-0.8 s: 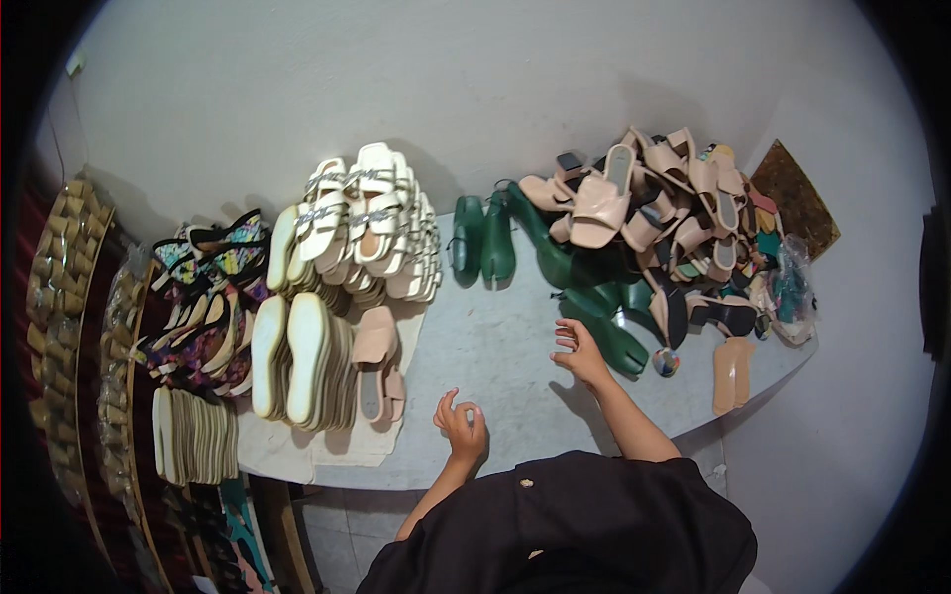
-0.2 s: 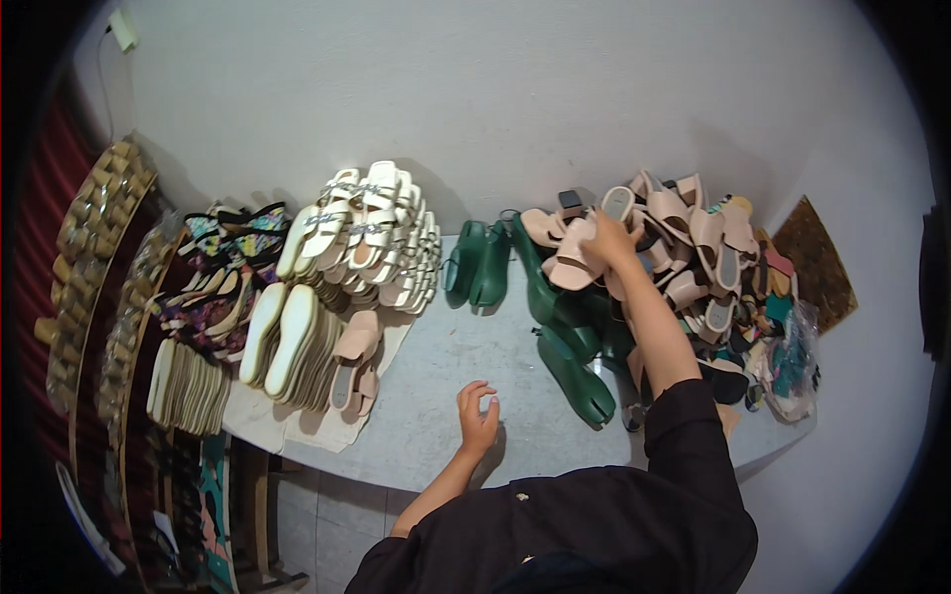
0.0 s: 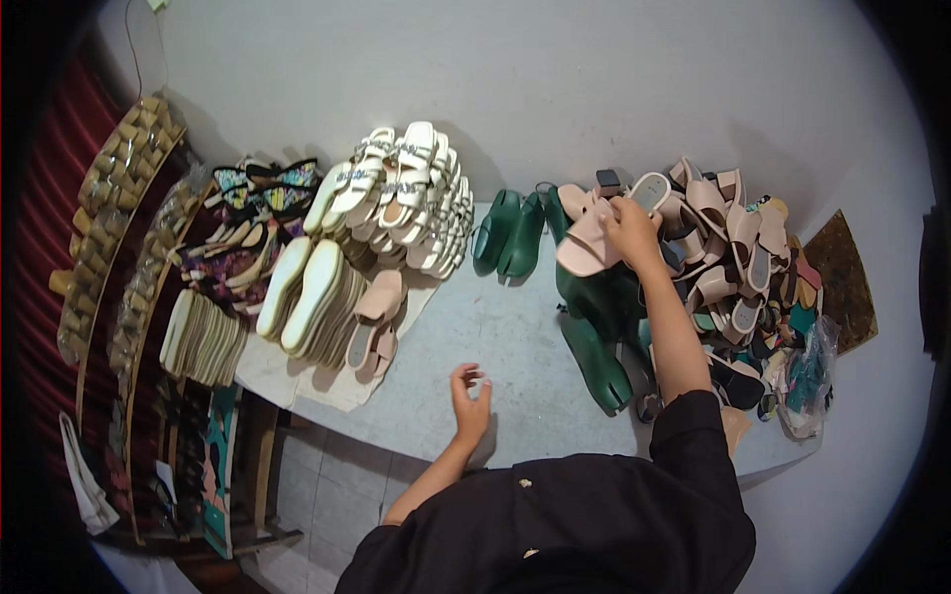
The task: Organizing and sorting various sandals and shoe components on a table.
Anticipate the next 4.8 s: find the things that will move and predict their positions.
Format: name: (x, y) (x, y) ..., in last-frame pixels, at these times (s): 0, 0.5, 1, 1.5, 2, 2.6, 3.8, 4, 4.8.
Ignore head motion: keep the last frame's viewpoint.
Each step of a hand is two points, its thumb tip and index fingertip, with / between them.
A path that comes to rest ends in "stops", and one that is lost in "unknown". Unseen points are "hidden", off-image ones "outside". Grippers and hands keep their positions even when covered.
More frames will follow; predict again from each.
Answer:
pink block-heel slide sandal: (611, 226) (502, 379) (511, 390) (494, 413) (494, 413) (494, 413) hidden hidden (511, 397)
pink block-heel slide sandal: (673, 226) (673, 226) (673, 226) (654, 225) (500, 376) (530, 342) (524, 372) stops
left hand: (491, 383)/(478, 367) (498, 417)/(453, 379) (481, 412)/(463, 388) (460, 382)/(438, 360) (465, 386)/(429, 339) (505, 397)/(490, 371) (500, 418)/(472, 378) (500, 420)/(470, 379) (478, 400)/(456, 401)
right hand: (602, 224)/(610, 214) (507, 376)/(509, 371) (597, 286)/(620, 245) (663, 267)/(698, 232) (568, 341)/(572, 319) (532, 325)/(555, 299) (501, 410)/(479, 390) (500, 410)/(478, 389) (550, 363)/(574, 342)

